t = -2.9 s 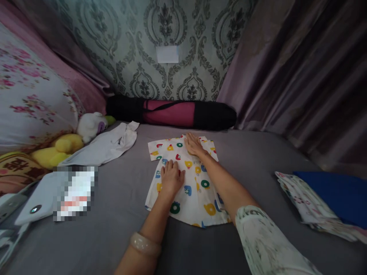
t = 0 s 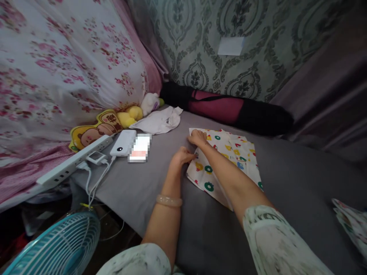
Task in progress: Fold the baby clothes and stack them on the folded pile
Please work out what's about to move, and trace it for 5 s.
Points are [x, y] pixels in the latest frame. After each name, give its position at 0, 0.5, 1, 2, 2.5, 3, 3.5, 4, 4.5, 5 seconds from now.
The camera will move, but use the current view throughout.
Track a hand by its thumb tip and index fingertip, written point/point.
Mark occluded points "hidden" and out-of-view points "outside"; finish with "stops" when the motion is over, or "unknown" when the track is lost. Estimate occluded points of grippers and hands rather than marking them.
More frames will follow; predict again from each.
white baby shirt with colorful letters: [222, 164] [225, 163] [228, 167] [233, 171] [232, 170] [234, 171] [232, 172] stops
left hand: [196, 157]/[192, 162] [198, 157]/[193, 161] [207, 157]/[201, 160] [214, 157]/[213, 160] [218, 171]/[221, 159] [220, 179]/[220, 162] [221, 176]/[221, 163] [221, 178]/[221, 165] [224, 177]/[222, 162] [225, 177]/[223, 161]
right hand: [189, 137]/[192, 136] [191, 136]/[191, 133] [209, 133]/[206, 131] [241, 151]/[245, 144] [220, 139]/[221, 135] unknown

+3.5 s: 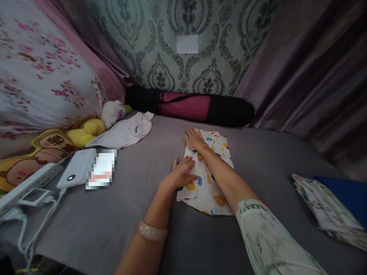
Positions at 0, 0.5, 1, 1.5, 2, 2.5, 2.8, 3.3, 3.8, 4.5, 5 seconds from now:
left hand: [197, 178]/[197, 165] [198, 180]/[196, 166] [200, 179]/[198, 162] [201, 179]/[198, 162] [201, 178]/[198, 162] [188, 164]/[192, 156] [180, 160]/[187, 150] [178, 158]/[182, 148] [175, 158]/[178, 147] [197, 165]/[198, 155] [209, 177]/[204, 164]
right hand: [186, 136]/[188, 131] [188, 135]/[190, 130] [194, 138]/[196, 133] [205, 136]/[208, 132] [205, 137]/[207, 133] [197, 144]/[199, 138] [186, 149]/[191, 142] [180, 155]/[184, 146] [177, 163]/[181, 151] [207, 166]/[207, 154] [219, 176]/[222, 164]

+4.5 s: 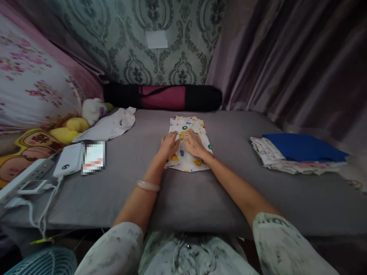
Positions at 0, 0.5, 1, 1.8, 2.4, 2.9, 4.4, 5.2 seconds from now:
white baby shirt with colorful letters: [188, 143] [189, 143] [190, 144] [191, 144] [189, 140] [189, 136] stops
left hand: [178, 140]/[178, 134] [189, 149]/[185, 141] [176, 170]/[176, 159] [171, 162]/[177, 159] [171, 154]/[172, 154] [170, 148]/[166, 153] [186, 150]/[184, 142] [179, 149]/[177, 142]
right hand: [186, 140]/[186, 132] [197, 147]/[199, 139] [211, 168]/[207, 162] [220, 167]/[207, 159] [212, 156]/[209, 157] [212, 150]/[213, 153] [191, 151]/[187, 143] [200, 149]/[199, 141]

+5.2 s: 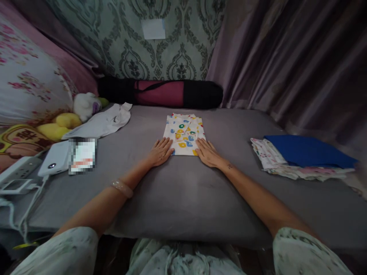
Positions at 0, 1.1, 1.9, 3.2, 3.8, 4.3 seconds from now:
white baby shirt with colorful letters: [185, 135] [184, 132] [185, 151] [187, 138] stops
left hand: [174, 149]/[172, 141] [178, 151]/[178, 150] [153, 173]/[170, 166] [170, 129]/[169, 130] [168, 130]/[165, 131] [168, 127]/[163, 129]
right hand: [196, 149]/[195, 141] [198, 149]/[189, 144] [220, 171]/[201, 165] [204, 132]/[205, 132] stops

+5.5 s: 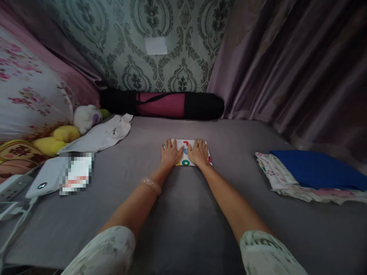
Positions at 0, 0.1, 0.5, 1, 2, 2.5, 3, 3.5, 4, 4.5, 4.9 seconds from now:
left hand: [183, 147]/[175, 140] [182, 147]/[174, 140] [178, 150]/[175, 141] [175, 150]/[175, 142] [181, 156]/[178, 147] [180, 147]/[175, 140] [181, 146]/[175, 140] [184, 148]/[182, 142] [179, 149]/[175, 143] [171, 147]/[170, 142] [162, 148]/[163, 143]
right hand: [190, 145]/[196, 140] [190, 145]/[197, 140] [194, 149]/[195, 142] [197, 150]/[195, 143] [190, 156]/[189, 147] [196, 146]/[199, 141] [194, 145]/[197, 140] [188, 147]/[188, 141] [182, 146]/[184, 140] [180, 147]/[182, 141] [175, 150]/[178, 143]

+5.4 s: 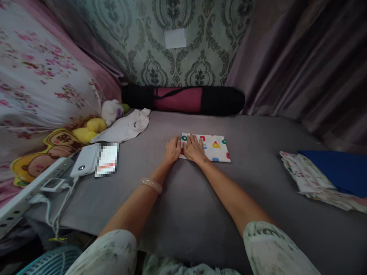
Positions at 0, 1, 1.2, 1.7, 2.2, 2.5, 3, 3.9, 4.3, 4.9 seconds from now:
white baby shirt with colorful letters: [204, 147] [204, 147] [204, 147] [204, 147] [204, 147] [204, 147] [203, 147] [204, 147] [211, 131] [208, 145]
left hand: [178, 140]/[179, 137] [180, 140]/[181, 135] [187, 145]/[187, 138] [190, 149]/[188, 141] unknown
right hand: [184, 143]/[187, 136] [186, 138]/[187, 132] [194, 141]/[195, 135] [198, 140]/[199, 135] [205, 142]/[209, 137] [213, 144]/[216, 137] [215, 138]/[216, 141] [215, 140]/[211, 134] [227, 124]/[225, 123] [225, 156]/[217, 155]

